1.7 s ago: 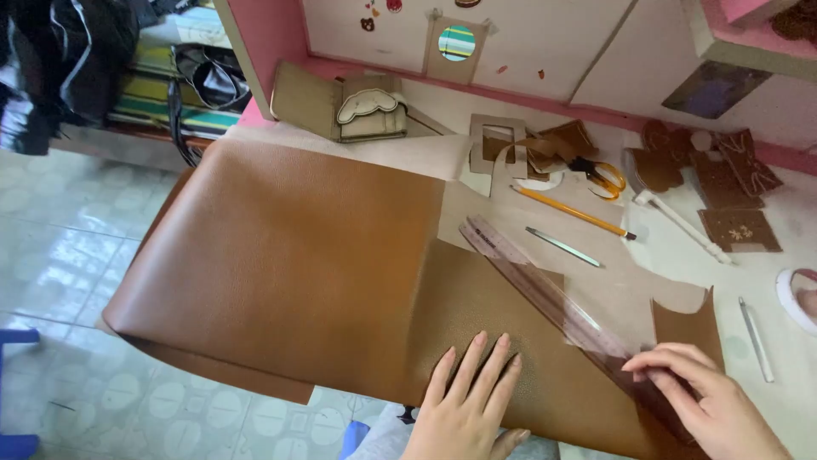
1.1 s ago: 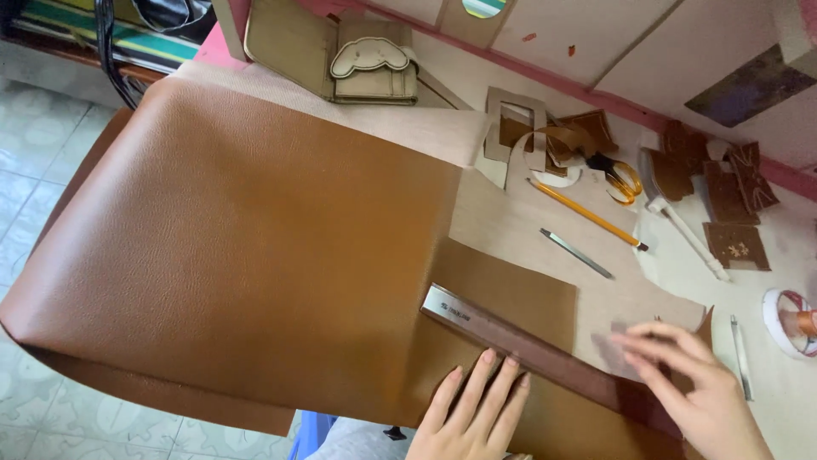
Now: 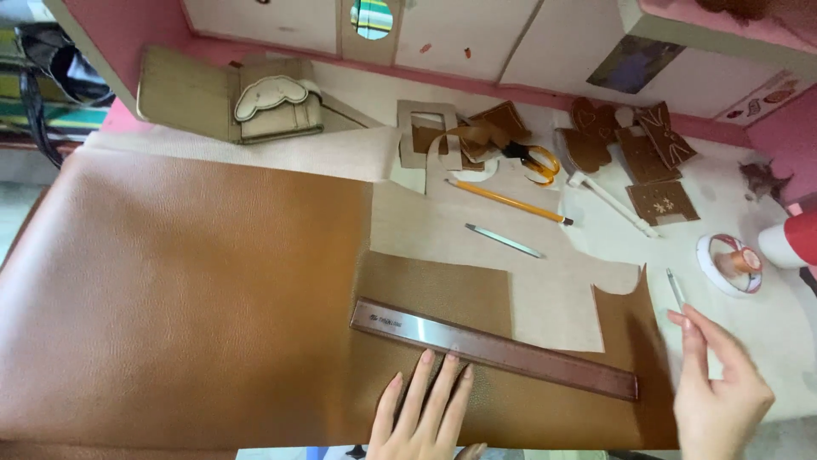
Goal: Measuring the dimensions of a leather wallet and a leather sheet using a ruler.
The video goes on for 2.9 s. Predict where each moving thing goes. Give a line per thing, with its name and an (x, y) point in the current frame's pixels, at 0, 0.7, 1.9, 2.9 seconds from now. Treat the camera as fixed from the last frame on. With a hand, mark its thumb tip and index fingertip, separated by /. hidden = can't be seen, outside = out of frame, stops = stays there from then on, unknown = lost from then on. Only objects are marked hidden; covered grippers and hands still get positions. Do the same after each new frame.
transparent pink ruler: (494, 350) (492, 346) (392, 351) (384, 359)
left hand: (491, 441)/(467, 367) (456, 412)/(468, 372) (322, 386)/(335, 353) (359, 376)/(366, 362)
right hand: (693, 324)/(687, 311) (592, 351)/(593, 322) (483, 366)/(468, 347) (498, 358)/(506, 333)

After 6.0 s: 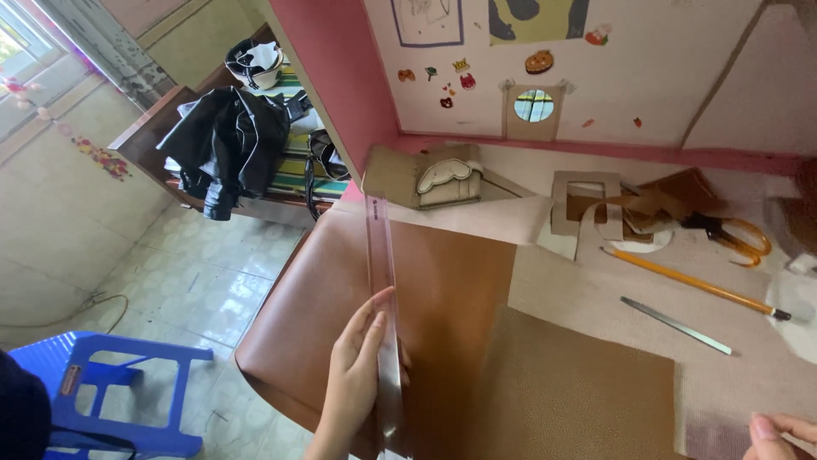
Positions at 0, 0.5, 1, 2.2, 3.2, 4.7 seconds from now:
transparent pink ruler: (384, 326) (382, 328) (377, 325) (375, 296) (376, 295) (401, 249)
beige wallet with white cartoon character: (421, 176) (421, 176) (421, 176) (405, 173) (443, 167) (429, 170)
left hand: (381, 317)/(394, 291) (375, 323)/(390, 293) (371, 322)/(386, 292) (374, 316)/(388, 284) (373, 314)/(389, 283) (410, 238)/(404, 199)

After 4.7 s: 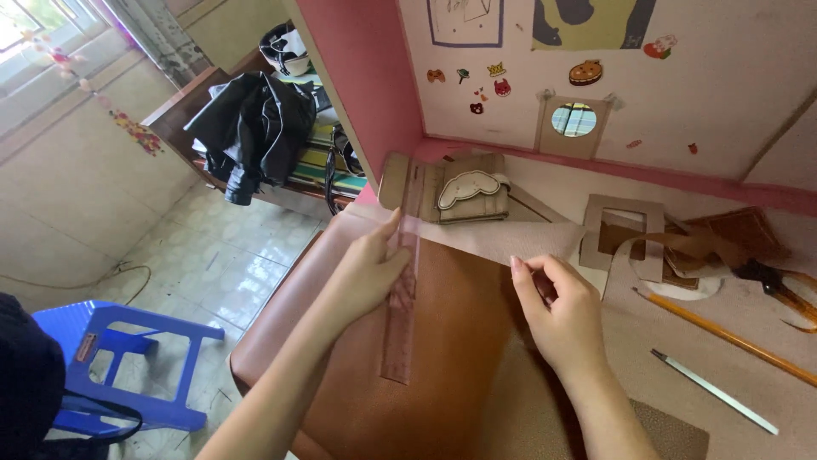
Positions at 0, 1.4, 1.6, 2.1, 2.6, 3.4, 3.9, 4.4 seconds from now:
transparent pink ruler: (405, 272) (401, 304) (397, 338) (336, 234) (404, 259) (401, 265) (396, 269) (409, 270)
left hand: (415, 263)/(413, 216) (424, 271)/(435, 230) (395, 336)/(441, 286) (353, 206)/(389, 160) (380, 195)/(448, 209) (396, 202)/(453, 213) (428, 200)/(428, 240) (430, 202)/(433, 245)
right hand: (515, 265)/(519, 281) (554, 240)/(541, 249) (567, 244)/(533, 222) (503, 298)/(512, 291) (535, 257)/(502, 273) (530, 258)/(503, 275) (523, 261)/(500, 275) (519, 262)/(499, 279)

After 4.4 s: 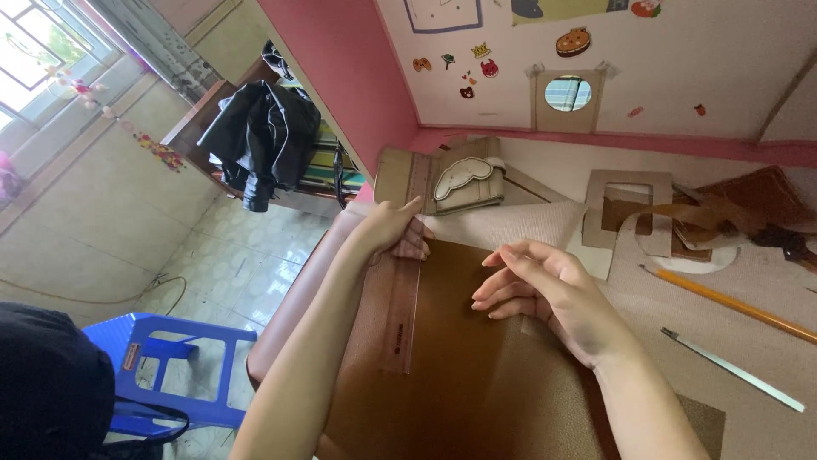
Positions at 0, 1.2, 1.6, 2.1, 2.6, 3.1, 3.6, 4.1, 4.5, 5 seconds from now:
transparent pink ruler: (407, 264) (412, 259) (417, 241) (471, 248) (497, 286) (458, 239) (455, 232) (499, 254) (506, 256) (509, 256)
beige wallet with white cartoon character: (439, 176) (440, 172) (449, 149) (550, 171) (570, 179) (604, 175) (609, 175) (617, 172) (619, 174) (627, 168)
left hand: (422, 194)/(430, 237) (425, 190)/(431, 203) (420, 181)/(428, 191) (496, 201)/(500, 209) (515, 265)/(524, 263) (467, 206)/(491, 182) (462, 198)/(478, 163) (499, 227)/(508, 209) (514, 242)/(520, 214) (517, 239)/(518, 214)
right hand: (505, 249)/(488, 268) (543, 224)/(531, 243) (552, 211)/(547, 216) (606, 208)/(584, 215) (616, 202)/(626, 200) (669, 201)/(678, 200) (671, 201)/(694, 192) (680, 200)/(703, 190) (682, 198)/(703, 187) (682, 191)/(691, 186)

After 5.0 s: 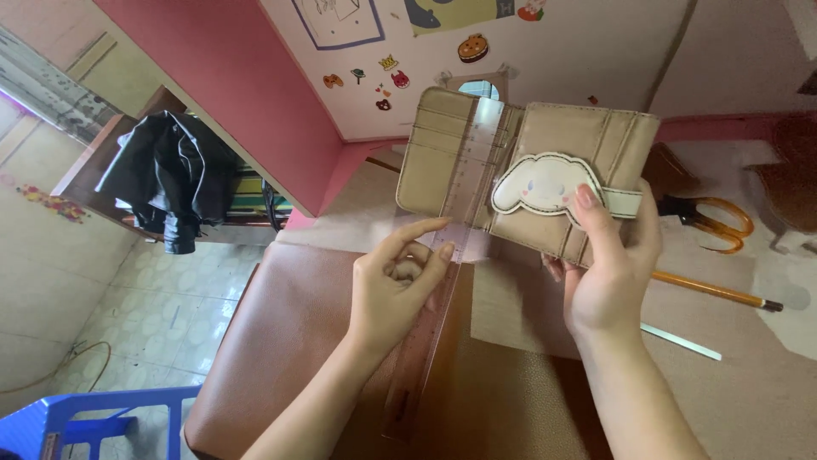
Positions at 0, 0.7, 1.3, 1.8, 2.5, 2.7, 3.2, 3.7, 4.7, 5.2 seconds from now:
transparent pink ruler: (442, 268) (442, 265) (441, 263) (440, 263) (444, 259) (445, 258) (445, 261) (429, 259) (357, 260) (443, 291)
beige wallet with white cartoon character: (523, 175) (525, 170) (528, 167) (527, 168) (529, 169) (531, 170) (530, 171) (541, 170) (544, 165) (547, 164)
left hand: (446, 250)/(443, 225) (444, 254)/(441, 228) (441, 259)/(438, 228) (440, 258)/(437, 228) (445, 255)/(444, 227) (446, 256)/(444, 228) (446, 258)/(444, 227) (429, 247)/(403, 185) (369, 252)/(337, 254) (401, 307)/(456, 249)
right hand: (580, 186)/(588, 179) (593, 194)/(604, 168) (594, 201)/(614, 159) (593, 203)/(614, 161) (607, 197)/(620, 156) (611, 199)/(621, 157) (618, 193)/(603, 172) (620, 185)/(614, 185) (623, 182)/(622, 178) (627, 182)/(627, 183)

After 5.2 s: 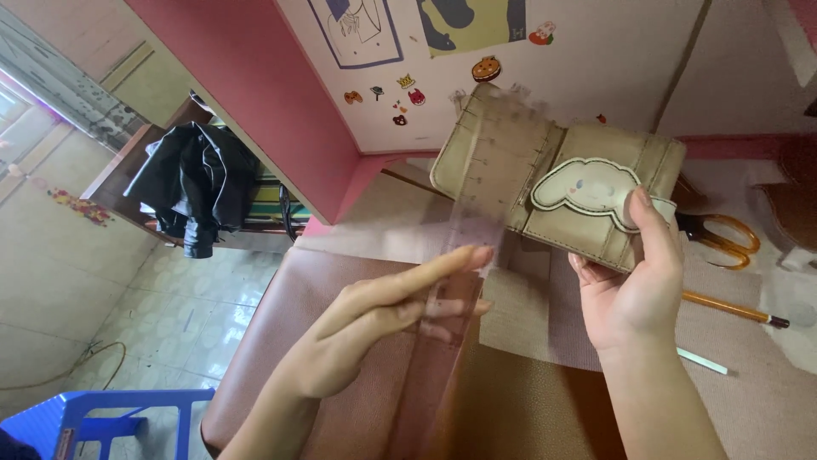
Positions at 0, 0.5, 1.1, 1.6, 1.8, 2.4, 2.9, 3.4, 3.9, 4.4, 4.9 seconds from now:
transparent pink ruler: (457, 291) (322, 265) (387, 324) (450, 284) (451, 281) (450, 294) (456, 292) (451, 291) stops
beige wallet with white cartoon character: (558, 178) (558, 179) (553, 183) (536, 199) (529, 200) (527, 205) (520, 199) stops
left hand: (418, 304)/(470, 253) (349, 265)/(316, 181) (425, 300)/(410, 362) (458, 275)/(460, 294) (454, 275)/(459, 301) (456, 278)/(456, 304) (458, 285)/(449, 312) (455, 286)/(450, 313) (453, 285)/(444, 316) stops
right hand: (633, 196)/(634, 198) (633, 196)/(636, 194) (622, 196)/(622, 190) (606, 212)/(610, 197) (599, 216)/(603, 202) (597, 221)/(599, 209) (590, 226)/(595, 206) (586, 234)/(602, 183) (587, 234)/(607, 180) (587, 234)/(606, 181) (590, 234)/(608, 186)

